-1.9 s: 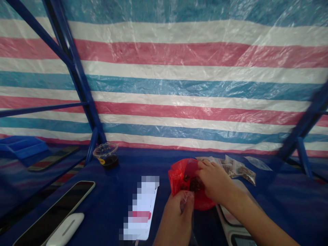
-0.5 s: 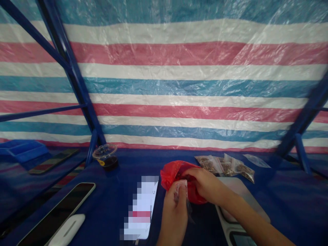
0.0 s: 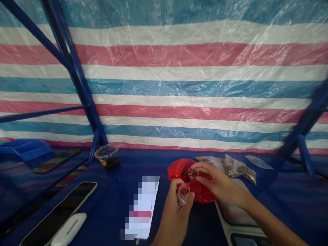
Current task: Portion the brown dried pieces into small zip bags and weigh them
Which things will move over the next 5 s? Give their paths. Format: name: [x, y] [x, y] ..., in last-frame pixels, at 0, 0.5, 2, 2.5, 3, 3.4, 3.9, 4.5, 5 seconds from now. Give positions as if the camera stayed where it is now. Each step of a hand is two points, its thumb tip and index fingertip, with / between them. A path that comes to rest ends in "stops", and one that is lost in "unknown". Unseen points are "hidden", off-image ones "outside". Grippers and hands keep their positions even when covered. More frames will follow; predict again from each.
small clear zip bag: [182, 196] [181, 199] [180, 200] [176, 186] [172, 185] [176, 188] [177, 189] [186, 207] [171, 198]
small clear scoop cup: [192, 174] [188, 192] [193, 176] [188, 173] [196, 174] [187, 179] [181, 181] [192, 182] [201, 215]
red plastic bag of dried pieces: [189, 180] [189, 180] [189, 180] [189, 180] [189, 180] [189, 180] [189, 180] [189, 180] [190, 189]
left hand: [192, 189]/[188, 189] [195, 192]/[187, 187] [188, 192]/[186, 197] [185, 180]/[185, 187] [181, 177]/[181, 184] [185, 180]/[183, 184] [184, 182]/[184, 183] [197, 196]/[192, 206] [180, 192]/[175, 197]
right hand: [196, 176]/[189, 171] [192, 196]/[183, 196] [201, 176]/[188, 170] [197, 179]/[184, 171] [196, 180]/[188, 173] [193, 183]/[186, 179] [190, 177]/[175, 176] [199, 184]/[190, 181] [214, 216]/[196, 212]

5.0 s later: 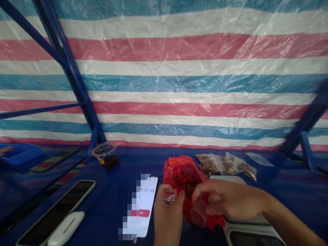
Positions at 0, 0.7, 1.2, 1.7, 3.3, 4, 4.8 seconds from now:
small clear zip bag: [169, 196] [178, 196] [177, 194] [174, 192] [179, 193] [179, 190] [179, 188]
small clear scoop cup: [199, 213] [199, 182] [199, 180] [196, 187] [183, 188] [183, 185] [182, 182]
left hand: [178, 190]/[173, 195] [186, 205]/[182, 196] [184, 203]/[180, 195] [184, 198]/[178, 194] [187, 188]/[187, 184] unknown
right hand: [213, 214]/[195, 211] [208, 183]/[196, 180] [206, 184]/[194, 183] [203, 197]/[190, 187] [196, 193]/[172, 187] [198, 195]/[176, 197] [183, 185]/[173, 180]

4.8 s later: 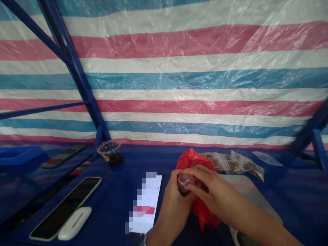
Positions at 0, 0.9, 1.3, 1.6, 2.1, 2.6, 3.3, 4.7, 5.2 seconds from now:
small clear zip bag: [183, 186] [179, 183] [180, 184] [182, 189] [177, 184] [176, 184] [173, 181] [179, 185] [184, 189]
small clear scoop cup: [187, 180] [200, 177] [198, 178] [196, 178] [197, 180] [197, 178] [196, 175] [200, 179] [191, 182]
left hand: [194, 185]/[189, 175] [187, 186]/[187, 180] [185, 191]/[189, 182] [186, 192]/[185, 193] [183, 189]/[181, 188] [183, 192]/[181, 190] [182, 186]/[179, 185] [189, 182]/[187, 181] [188, 185]/[191, 185]
right hand: [188, 183]/[178, 178] [205, 178]/[198, 178] [205, 182]/[193, 176] [204, 183]/[193, 176] [206, 186]/[198, 180] unknown

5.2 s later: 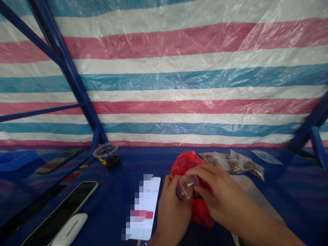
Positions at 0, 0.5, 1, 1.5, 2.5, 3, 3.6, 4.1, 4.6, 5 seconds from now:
small clear zip bag: [183, 191] [183, 187] [174, 184] [186, 182] [246, 190] [244, 195] [244, 195] [244, 195] [236, 194] [185, 199]
small clear scoop cup: [190, 183] [191, 180] [195, 183] [194, 180] [194, 175] stops
left hand: [188, 187]/[190, 187] [189, 184]/[189, 185] [177, 177]/[178, 183] [194, 187]/[187, 168] [208, 231]/[216, 200] unknown
right hand: [198, 183]/[184, 182] [198, 181]/[185, 175] [194, 181]/[188, 175] [198, 177]/[193, 183] [241, 171]/[241, 174] [247, 172]/[240, 166] [257, 162]/[249, 161] [243, 170]/[235, 168] [235, 169]/[233, 176] [186, 192]/[181, 201]

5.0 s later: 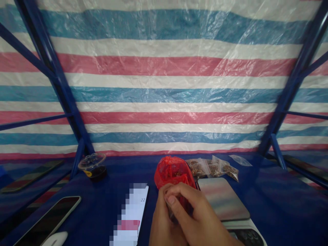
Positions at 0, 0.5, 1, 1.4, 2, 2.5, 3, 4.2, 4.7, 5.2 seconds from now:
small clear zip bag: [170, 204] [159, 205] [156, 205] [158, 202] [157, 200] [159, 200] [168, 201] [170, 199] [168, 197] [164, 195]
small clear scoop cup: [180, 181] [180, 181] [179, 181] [179, 191] [189, 196] [190, 194] [174, 194] [174, 193] [176, 187] [182, 191]
red plastic bag of dried pieces: [174, 178] [174, 178] [174, 187] [172, 195] [177, 194] [178, 195] [180, 183] stops
left hand: [181, 199]/[178, 189] [169, 195]/[167, 204] [160, 210]/[160, 206] [171, 207]/[167, 197] [169, 201]/[164, 195] [171, 202]/[167, 194] [175, 191]/[174, 197] [180, 195]/[180, 192] [180, 190]/[179, 188] [170, 184]/[173, 180]
right hand: [169, 195]/[165, 204] [175, 211]/[160, 201] [182, 184]/[176, 178] [185, 194]/[174, 190] [200, 201]/[185, 201] [193, 202]/[182, 196] [177, 199]/[169, 192] [182, 192]/[162, 193] [181, 188]/[174, 180] [184, 184]/[174, 176]

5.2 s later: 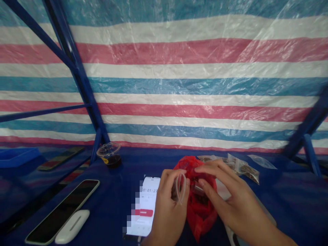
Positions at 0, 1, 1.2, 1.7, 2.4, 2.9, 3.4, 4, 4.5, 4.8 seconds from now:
small clear zip bag: [179, 189] [210, 206] [218, 203] [240, 194] [241, 193] [241, 193] [240, 196] [219, 194] stops
small clear scoop cup: [199, 187] [207, 180] stops
left hand: [185, 179]/[188, 175] [225, 207]/[228, 206] [227, 215]/[222, 192] [212, 219]/[220, 210] [206, 203]/[215, 199] [206, 208]/[221, 210] [212, 204]/[221, 203] [217, 182]/[215, 185] [220, 184]/[221, 186] [221, 185]/[221, 185]
right hand: [201, 180]/[190, 171] [221, 197]/[219, 191] [229, 182]/[233, 190] [243, 176]/[236, 176] [251, 166]/[242, 167] [248, 167]/[240, 169] [242, 174]/[242, 180] [228, 177]/[229, 176] [224, 179]/[226, 179] [223, 180]/[223, 178]

